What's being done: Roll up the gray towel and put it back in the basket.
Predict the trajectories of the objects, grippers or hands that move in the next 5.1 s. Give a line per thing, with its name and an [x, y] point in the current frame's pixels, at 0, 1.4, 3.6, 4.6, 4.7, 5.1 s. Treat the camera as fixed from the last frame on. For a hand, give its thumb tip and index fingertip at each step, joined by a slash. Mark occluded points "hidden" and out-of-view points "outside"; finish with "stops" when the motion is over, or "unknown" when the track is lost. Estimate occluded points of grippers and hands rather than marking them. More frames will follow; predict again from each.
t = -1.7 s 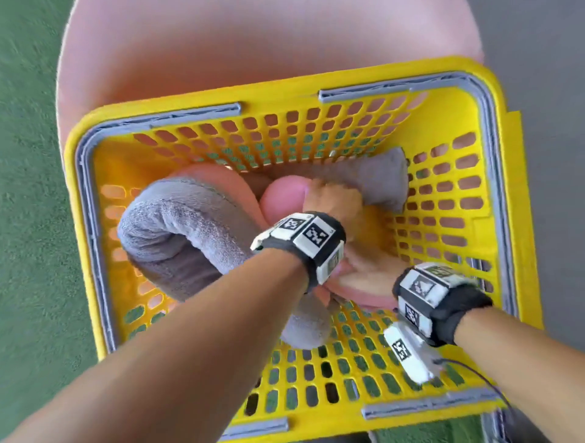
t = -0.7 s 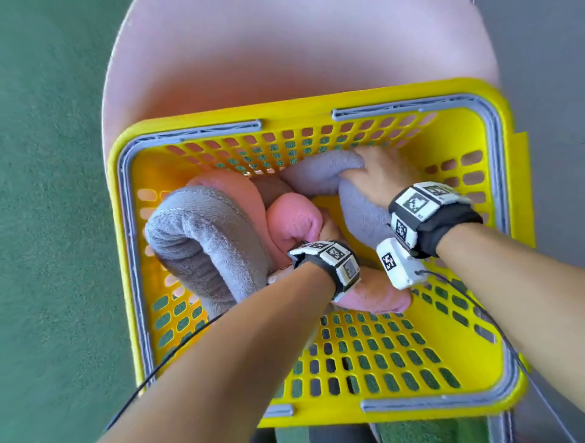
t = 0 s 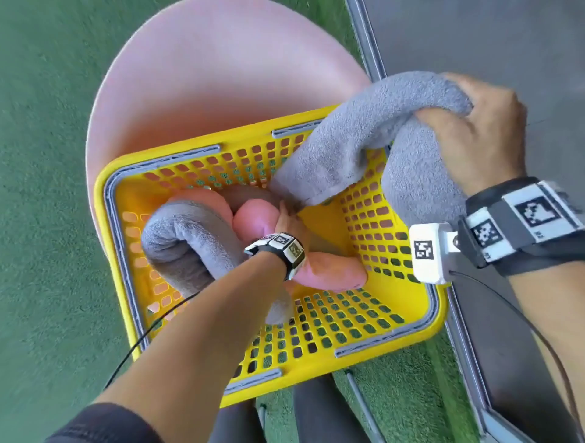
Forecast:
thin gray towel: [388, 123] hidden [312, 214] [300, 215] [300, 215] hidden
thick gray towel: [192, 245] [192, 245] [192, 245] [227, 247] [255, 239] [329, 230]
small salmon pink towel: [265, 227] outside [271, 232] [263, 229] stops
right hand: [421, 107]/[428, 80] outside [303, 238]/[339, 208] [245, 258]/[261, 228] [275, 246]/[295, 220] [330, 222]/[345, 188]

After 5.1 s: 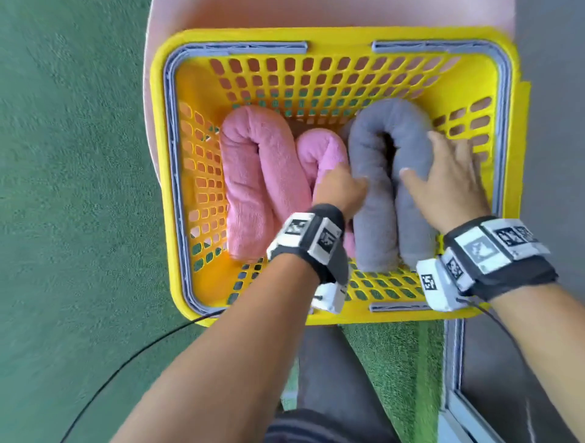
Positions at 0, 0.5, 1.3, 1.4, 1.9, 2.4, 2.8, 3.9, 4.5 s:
thick gray towel: [391, 183] [353, 143] stops
large light pink towel: [261, 178] [256, 165] [421, 170] [409, 172] [411, 173] [411, 173] [411, 173] [411, 173] [401, 180]
small salmon pink towel: [322, 160] [322, 160] [322, 160] [322, 160] [313, 175] [289, 171] [288, 174] [282, 177] [277, 179]
left hand: [360, 179]/[344, 175] [259, 188]/[227, 165] [394, 190]/[379, 180] [357, 185]/[352, 182] [306, 192]/[277, 176] [258, 173]/[240, 167] [274, 186]/[244, 178] [278, 182]/[232, 165] [384, 204]/[343, 186]
right hand: [402, 171]/[430, 137] [279, 185]/[305, 160] [448, 176]/[476, 149] [421, 166]/[436, 140] [312, 201]/[355, 180] [315, 172]/[324, 162] [298, 194]/[331, 177] [302, 171]/[318, 159] [403, 191]/[445, 177]

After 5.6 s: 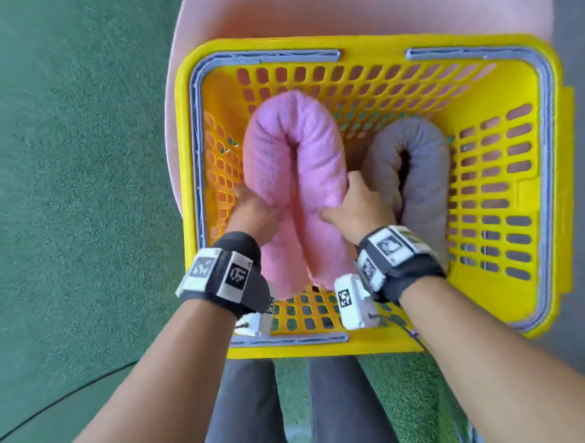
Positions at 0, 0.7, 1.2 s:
large light pink towel: [295, 187] [282, 190] [282, 190]
left hand: [285, 206]/[250, 189] [369, 173]/[365, 194] [349, 176]/[335, 195]
right hand: [319, 213]/[342, 188] [373, 178]/[380, 192] [374, 170]/[368, 189]

